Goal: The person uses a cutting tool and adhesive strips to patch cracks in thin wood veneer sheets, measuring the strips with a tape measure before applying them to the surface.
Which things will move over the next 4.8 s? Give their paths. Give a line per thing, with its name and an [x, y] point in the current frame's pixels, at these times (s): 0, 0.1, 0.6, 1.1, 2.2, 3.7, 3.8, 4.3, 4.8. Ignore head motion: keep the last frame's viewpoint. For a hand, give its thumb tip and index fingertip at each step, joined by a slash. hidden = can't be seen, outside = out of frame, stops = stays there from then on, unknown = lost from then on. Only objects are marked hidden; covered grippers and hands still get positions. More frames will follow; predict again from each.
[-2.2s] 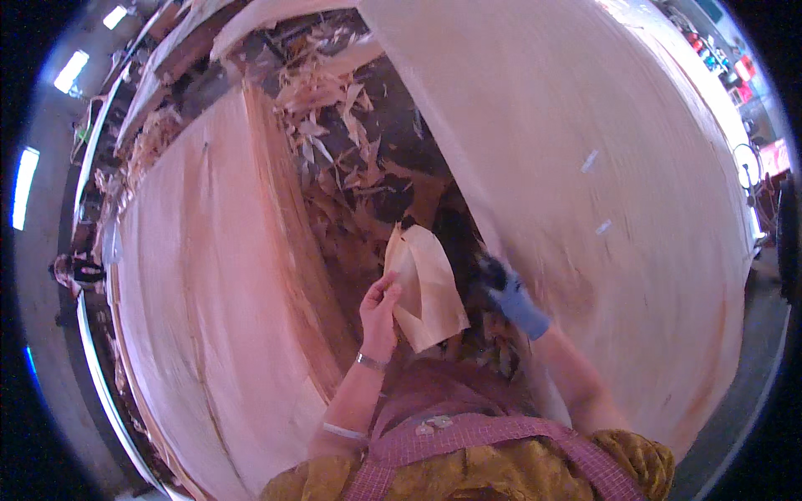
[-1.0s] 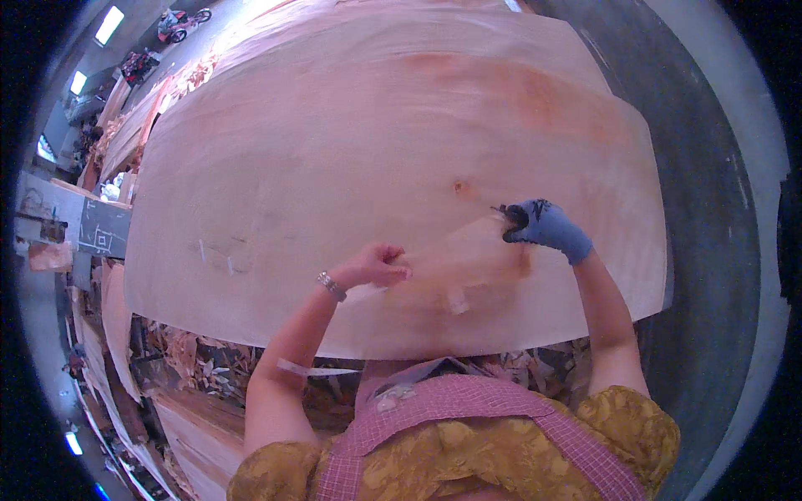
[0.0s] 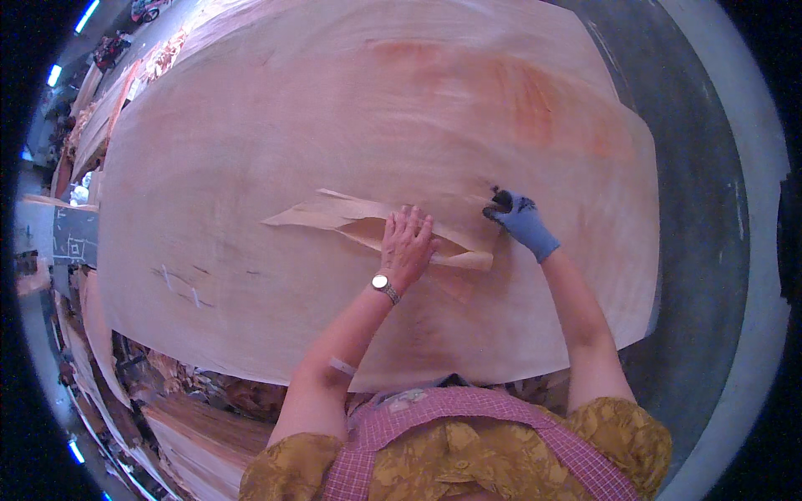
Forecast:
black utility knife: [499, 195] [507, 183] [437, 223] [500, 212] [474, 227] [410, 304] [413, 305] [485, 245] [483, 224]
long white adhesive strip: [342, 367] [342, 367] [342, 367] [342, 367] [342, 367] [385, 347] [385, 350] [475, 307] [479, 304]
left hand: [436, 243]/[428, 217] [432, 243]/[424, 217] [417, 223]/[414, 207] [440, 225]/[414, 203] [433, 223]/[410, 192] [442, 221]/[442, 216] [442, 221]/[441, 218] [448, 242]/[450, 224] [436, 234]/[447, 212]
right hand: [489, 211]/[500, 204] [498, 196]/[508, 186] [453, 234]/[452, 224] [505, 217]/[496, 211] [481, 230]/[482, 221] [389, 349]/[379, 313] [394, 351]/[383, 329] [470, 265]/[466, 262] [468, 238]/[465, 239]

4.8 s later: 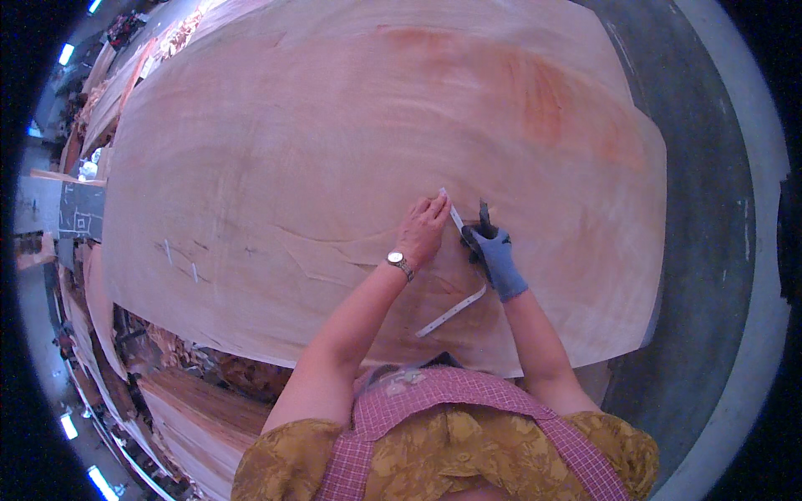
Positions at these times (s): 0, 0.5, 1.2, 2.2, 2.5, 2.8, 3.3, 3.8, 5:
small veneer scrap: [370, 253] [370, 253] [334, 273] hidden hidden hidden hidden hidden hidden
black utility knife: [485, 217] [484, 198] [620, 289] [142, 359] [136, 357] [146, 279] [151, 271] hidden [316, 319]
long white adhesive strip: [474, 297] [477, 282] [553, 325] [182, 349] [213, 365] [148, 370] stops
large veneer sheet: [382, 182] [382, 182] [382, 182] [382, 182] [382, 182] [185, 244] [166, 241] [175, 254] [223, 271]
left hand: [436, 222]/[449, 201] [434, 231]/[459, 217] [441, 293]/[452, 288] [167, 330]/[159, 319] [149, 285]/[139, 278] [139, 304]/[145, 316] [149, 313]/[154, 315] [150, 294]/[139, 282] [164, 289]/[152, 271]
right hand: [468, 229]/[465, 230] [483, 215]/[487, 214] [612, 293]/[610, 275] [147, 378]/[143, 369] [139, 371]/[137, 356] [149, 278]/[145, 264] [152, 271]/[150, 256] [173, 305]/[172, 288] [312, 326]/[329, 319]

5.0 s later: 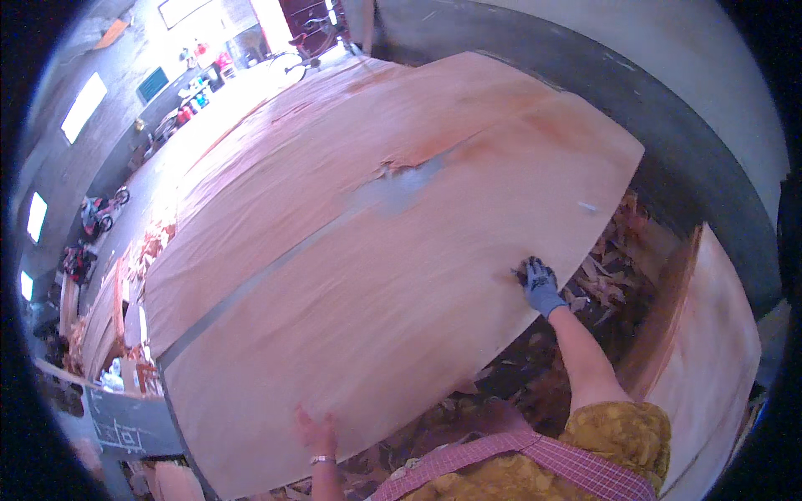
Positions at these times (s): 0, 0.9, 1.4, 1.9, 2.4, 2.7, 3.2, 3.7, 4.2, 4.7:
black utility knife: [520, 273] [622, 281] [652, 258] hidden hidden hidden hidden hidden [688, 182] [670, 194]
large veneer sheet: [420, 307] [564, 144] stops
long veneer piece: hidden [672, 244] [672, 244] [672, 244] [672, 244] [672, 244] [672, 244] [669, 225] [683, 178] [673, 169]
left hand: [330, 416]/[298, 408] [486, 253]/[460, 242] [627, 159]/[615, 148] [625, 156]/[615, 142] [633, 149]/[624, 137] [625, 145]/[617, 133] [630, 146]/[620, 135] [633, 155]/[628, 142] [655, 147]/[650, 151] [664, 141]/[661, 143]
right hand: [523, 279]/[528, 262] [623, 285]/[620, 278] [654, 261]/[653, 261] [646, 240]/[647, 246] [643, 238]/[645, 239] [632, 218]/[632, 218] [630, 253]/[631, 254] [667, 219]/[668, 217] [685, 181]/[686, 175] [675, 204]/[671, 196]

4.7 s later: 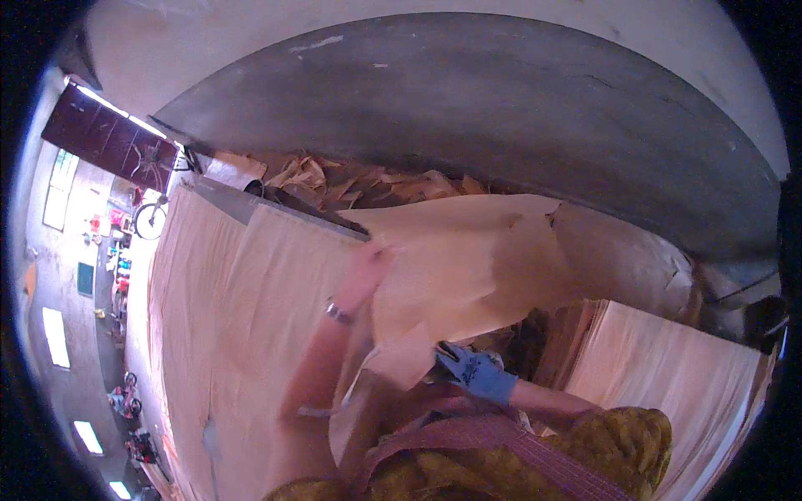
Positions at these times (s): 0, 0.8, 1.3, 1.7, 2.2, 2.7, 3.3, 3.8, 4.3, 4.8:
black utility knife: [444, 351] [320, 345] [215, 427] [226, 400] [230, 407] [238, 400] [241, 397] [234, 402] stops
long veneer piece: [457, 269] [291, 470] [276, 483] [278, 463] [272, 461] [278, 455] [291, 456] [294, 457] stops
left hand: [390, 255]/[388, 260] outside outside outside outside [236, 494]/[237, 495] [244, 500]/outside [241, 498]/[244, 499] outside [237, 497]/[232, 499]
right hand: [451, 376]/[444, 358] [338, 361]/[331, 334] [225, 432]/[219, 426] [234, 403]/[229, 397] [231, 407]/[222, 397] [238, 403]/[232, 390] [241, 399]/[233, 387] [236, 406]/[228, 394] stops

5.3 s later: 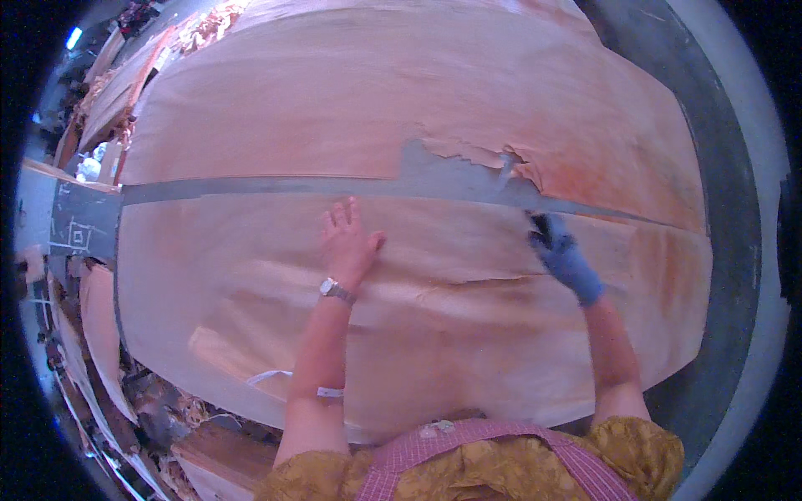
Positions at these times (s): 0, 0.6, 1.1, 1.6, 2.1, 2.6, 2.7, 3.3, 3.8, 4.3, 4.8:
black utility knife: [538, 223] [385, 203] [444, 255] [570, 242] [607, 239] [541, 394] [547, 393] [463, 258] [488, 273] stops
long white adhesive strip: [286, 374] [286, 374] [286, 374] [286, 374] [286, 374] [286, 374] [286, 374] [286, 374] [286, 374] [264, 414] [299, 332]
long veneer piece: [420, 313] [409, 322] [409, 322] [409, 322] [409, 322] [391, 346] [402, 353] [384, 375] stops
left hand: [377, 235]/[350, 201] [365, 220]/[362, 194] [412, 233]/[406, 205] [436, 253]/[419, 217] [438, 255]/[420, 219] [433, 226]/[420, 220] [436, 222]/[422, 219] [430, 220]/[424, 195] [344, 140]/[353, 143] [283, 199]/[274, 186] [289, 347]/[293, 305]
right hand: [532, 236]/[533, 221] [401, 222]/[399, 205] [467, 274]/[458, 248] [579, 241]/[573, 240] [609, 249]/[607, 241] [549, 395]/[544, 383] [553, 402]/[545, 386] [465, 272]/[470, 256] [316, 402]/[285, 312] [288, 432]/[285, 426] [310, 378]/[305, 368]

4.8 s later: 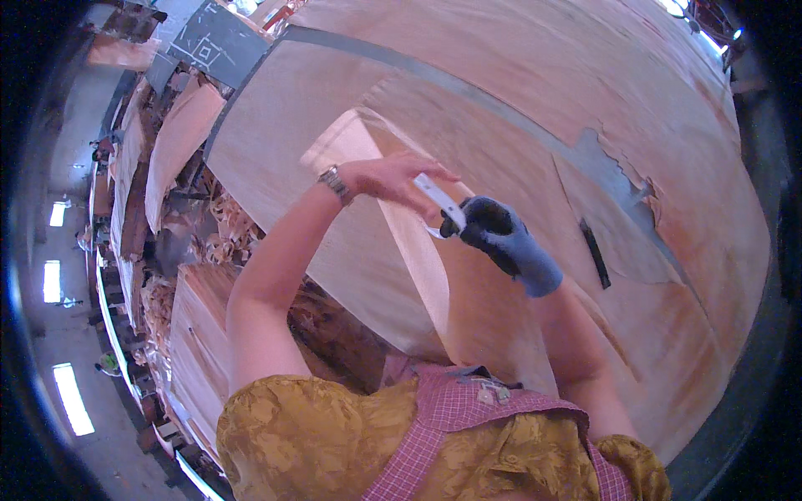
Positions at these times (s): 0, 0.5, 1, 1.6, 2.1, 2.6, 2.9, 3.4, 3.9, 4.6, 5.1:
long white adhesive strip: [441, 207] [475, 240] [488, 206] [487, 214] [576, 217] [672, 350] [649, 341] [622, 351] [668, 301] [561, 186] [561, 226]
left hand: [431, 211]/[451, 182] [387, 204]/[421, 205] [373, 226]/[404, 224] [408, 207]/[409, 200] [391, 207]/[393, 197] [572, 253]/[585, 242] [639, 283]/[657, 270] [648, 301]/[664, 289] [599, 259]/[609, 235] [559, 206]/[558, 175] [555, 206]/[560, 177]
right hand: [460, 235]/[454, 228] [523, 242]/[510, 242] [553, 208]/[547, 198] [532, 218]/[516, 219] [593, 220]/[573, 202] [684, 342]/[686, 337] [672, 308]/[672, 302] [664, 314]/[668, 311] [676, 281]/[676, 271] [562, 182]/[575, 177] [573, 251]/[575, 243]

